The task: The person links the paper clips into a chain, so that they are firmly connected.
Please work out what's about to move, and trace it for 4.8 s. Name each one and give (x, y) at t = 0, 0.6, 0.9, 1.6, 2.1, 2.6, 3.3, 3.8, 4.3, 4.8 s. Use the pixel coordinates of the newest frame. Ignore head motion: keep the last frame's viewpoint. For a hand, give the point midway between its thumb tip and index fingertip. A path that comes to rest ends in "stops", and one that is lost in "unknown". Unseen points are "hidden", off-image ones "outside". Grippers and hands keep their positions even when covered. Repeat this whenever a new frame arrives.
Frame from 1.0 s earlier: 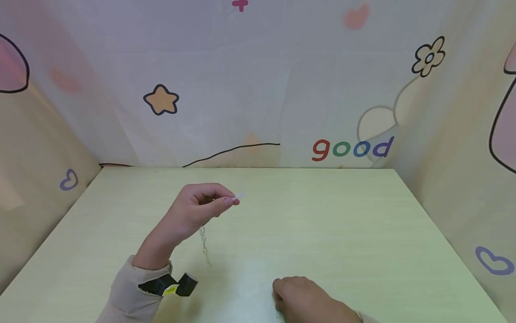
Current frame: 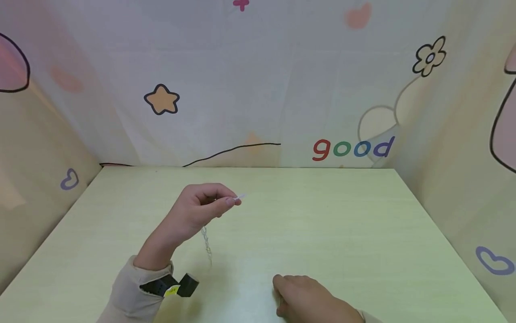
paper clip chain: (204, 231) (207, 233) (223, 222) (235, 227) (226, 233) (231, 232) (246, 217) (265, 219) (235, 218) (270, 187)
single white paper clip: hidden (295, 229) (292, 187) (287, 183) (289, 181) (289, 178) (286, 180) (290, 181) (290, 184) (330, 164)
left hand: (240, 200) (246, 200) (260, 187) (271, 190) (271, 191) (273, 192) (276, 186) (276, 181) (269, 188) (262, 191)
right hand: (284, 297) (288, 229) (292, 188) (289, 182) (291, 181) (291, 178) (288, 181) (292, 183) (298, 187) (332, 166)

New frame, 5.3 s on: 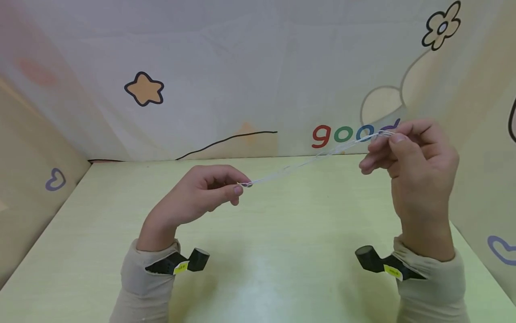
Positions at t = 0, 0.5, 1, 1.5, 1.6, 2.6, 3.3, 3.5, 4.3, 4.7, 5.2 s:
paper clip chain: (302, 163) (333, 159) (330, 173) (301, 205) (295, 208) (284, 206) (273, 222) (265, 220) (264, 227) (273, 224) (276, 219)
single white paper clip: (386, 133) (423, 127) (419, 128) (343, 142) (333, 146) (313, 155) hidden hidden hidden hidden hidden
left hand: (248, 187) (249, 185) (245, 179) (244, 178) (246, 176) (245, 157) (256, 168) (263, 177) (262, 177) (265, 178) (266, 181)
right hand: (385, 139) (425, 128) (419, 128) (340, 141) (330, 144) (311, 155) (284, 183) (274, 190) (278, 182) stops

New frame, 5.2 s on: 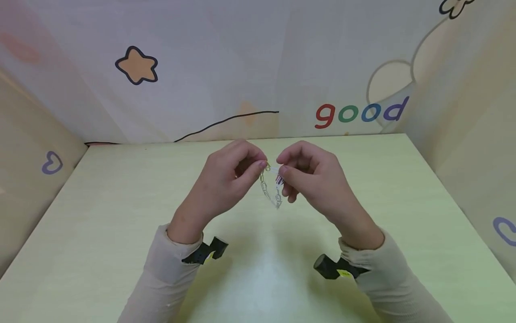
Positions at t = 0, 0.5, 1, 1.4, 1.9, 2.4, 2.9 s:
paper clip chain: (277, 205) (280, 201) (281, 193) (273, 202) (279, 183) (272, 168) (270, 185)
left hand: (266, 165) (268, 170) (275, 173) (277, 179) (252, 165) (249, 152) (250, 176)
right hand: (281, 167) (285, 165) (286, 164) (292, 162) (306, 159) (302, 159) (287, 169)

